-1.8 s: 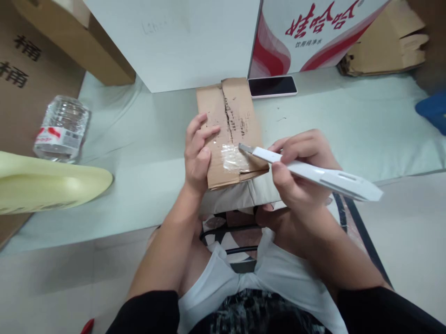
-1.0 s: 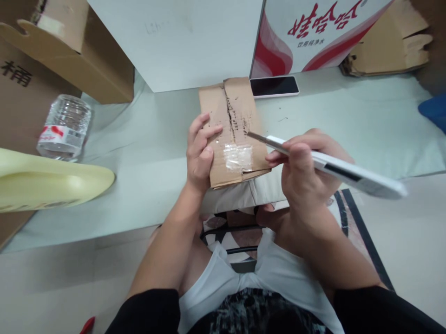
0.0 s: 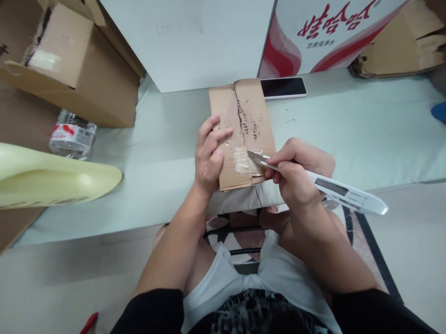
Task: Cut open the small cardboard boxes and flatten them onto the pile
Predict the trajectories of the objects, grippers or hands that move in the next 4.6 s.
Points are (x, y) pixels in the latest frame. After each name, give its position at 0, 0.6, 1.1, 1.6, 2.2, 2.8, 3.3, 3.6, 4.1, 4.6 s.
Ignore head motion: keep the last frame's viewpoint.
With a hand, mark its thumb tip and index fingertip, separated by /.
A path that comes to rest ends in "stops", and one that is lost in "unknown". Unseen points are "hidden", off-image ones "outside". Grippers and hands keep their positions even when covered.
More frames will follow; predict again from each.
small brown cardboard box: (242, 134) (241, 133) (243, 132) (244, 133) (246, 127) (209, 117) (238, 182) (238, 180) (234, 183) (230, 190)
white utility knife: (318, 183) (313, 182) (329, 180) (361, 184) (321, 157) (282, 150) (304, 132) stops
left hand: (221, 156)/(231, 133) (220, 156)/(231, 133) (220, 154)/(232, 130) (220, 154)/(230, 130) (235, 192)/(227, 124) (152, 124)/(156, 123) unknown
right hand: (276, 166)/(267, 172) (269, 165)/(265, 174) (283, 166)/(272, 176) (321, 171)/(312, 189) (306, 133)/(307, 132) (279, 157)/(273, 139) (308, 142)/(276, 145) (297, 147)/(271, 153) (291, 147)/(265, 132) (281, 141)/(280, 118)

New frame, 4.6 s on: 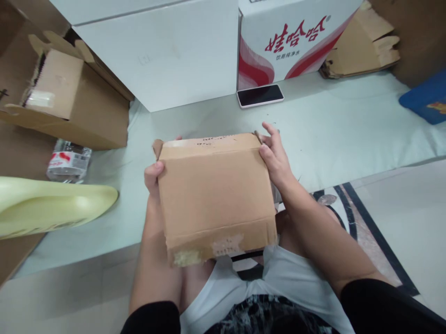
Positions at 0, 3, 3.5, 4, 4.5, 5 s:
small brown cardboard box: (217, 197) (172, 104) outside outside (365, 37) (365, 35)
left hand: (166, 160)/(165, 160) (114, 149)/(142, 141) (134, 147)/(159, 143) (154, 142)/(172, 145) (174, 138)/(188, 147) (165, 146)/(184, 152)
right hand: (259, 146)/(258, 125) (287, 137)/(272, 138) outside (419, 40)/(415, 43) (347, 73)/(361, 66) (331, 86)/(336, 72)

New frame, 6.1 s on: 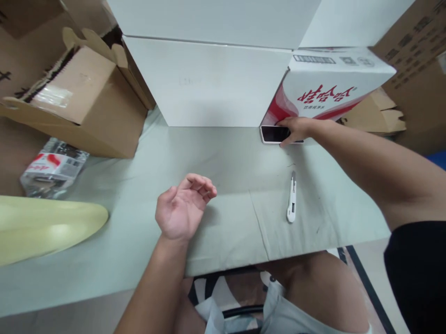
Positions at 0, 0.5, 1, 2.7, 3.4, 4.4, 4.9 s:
small brown cardboard box: (85, 104) (85, 104) (100, 113) (208, 182) (194, 137) (226, 171) (229, 170)
white utility knife: (292, 197) (292, 197) (292, 197) (292, 197) (292, 197) (291, 191) (290, 187)
left hand: (176, 185)/(201, 186) (121, 198)/(163, 193) (82, 224)/(111, 213) (194, 183)/(175, 159) (159, 164)/(195, 171) (225, 206)/(240, 193) (230, 207)/(248, 193)
right hand: (280, 145)/(275, 128) (234, 162)/(226, 149) (62, 151)/(46, 141) (261, 224)/(259, 194) (295, 239)/(282, 181) (283, 186)/(279, 179) (291, 187)/(285, 167)

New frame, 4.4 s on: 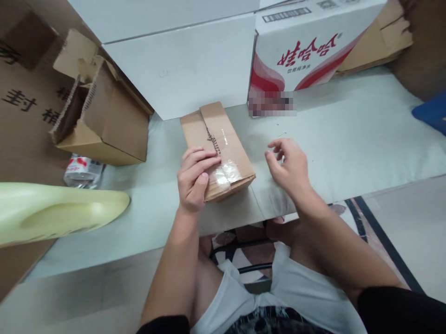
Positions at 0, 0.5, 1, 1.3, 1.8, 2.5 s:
small brown cardboard box: (218, 151) (224, 148) (227, 147) (224, 148) (222, 149) (224, 153)
white utility knife: (275, 155) (271, 151) (330, 173) (284, 202) (275, 210) (363, 207)
left hand: (205, 171)/(220, 161) (209, 172)/(226, 160) (216, 172)/(231, 158) (216, 172)/(231, 159) (215, 177)/(216, 157) (224, 184)/(221, 158)
right hand: (264, 152)/(264, 148) (271, 151)/(265, 134) (296, 158)/(271, 158) (248, 180)/(238, 181) (243, 180)/(236, 183) (263, 187)/(254, 174)

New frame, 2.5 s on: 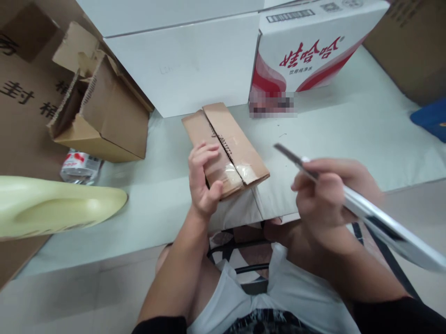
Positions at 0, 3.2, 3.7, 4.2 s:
small brown cardboard box: (226, 150) (207, 161) (209, 154) (212, 161)
white utility knife: (362, 209) (284, 133) stops
left hand: (223, 183)/(221, 157) (155, 154)/(157, 166) (155, 157)/(168, 161) unknown
right hand: (263, 187)/(253, 174) (262, 155)/(264, 144) (235, 192)/(239, 179) (220, 206)/(221, 202)

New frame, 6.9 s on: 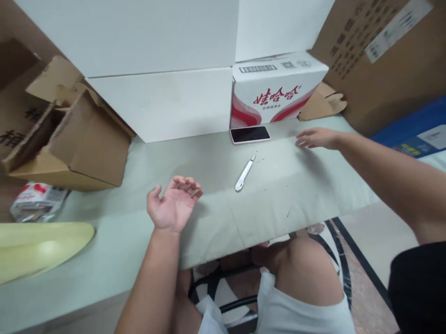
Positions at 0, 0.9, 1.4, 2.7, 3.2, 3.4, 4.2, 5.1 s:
small brown cardboard box: (77, 139) (52, 162) (168, 245) (203, 263) outside outside outside (249, 308)
left hand: (158, 182)/(179, 185) (7, 229)/(65, 238) (34, 231)/(30, 251) (120, 230)/(123, 273) outside/(172, 330) outside (212, 328)/(223, 266) (202, 286)/(205, 259)
right hand: (297, 142)/(297, 141) (75, 184)/(83, 186) (209, 286)/(206, 297) (258, 309)/(252, 289) outside outside outside outside/(308, 326)

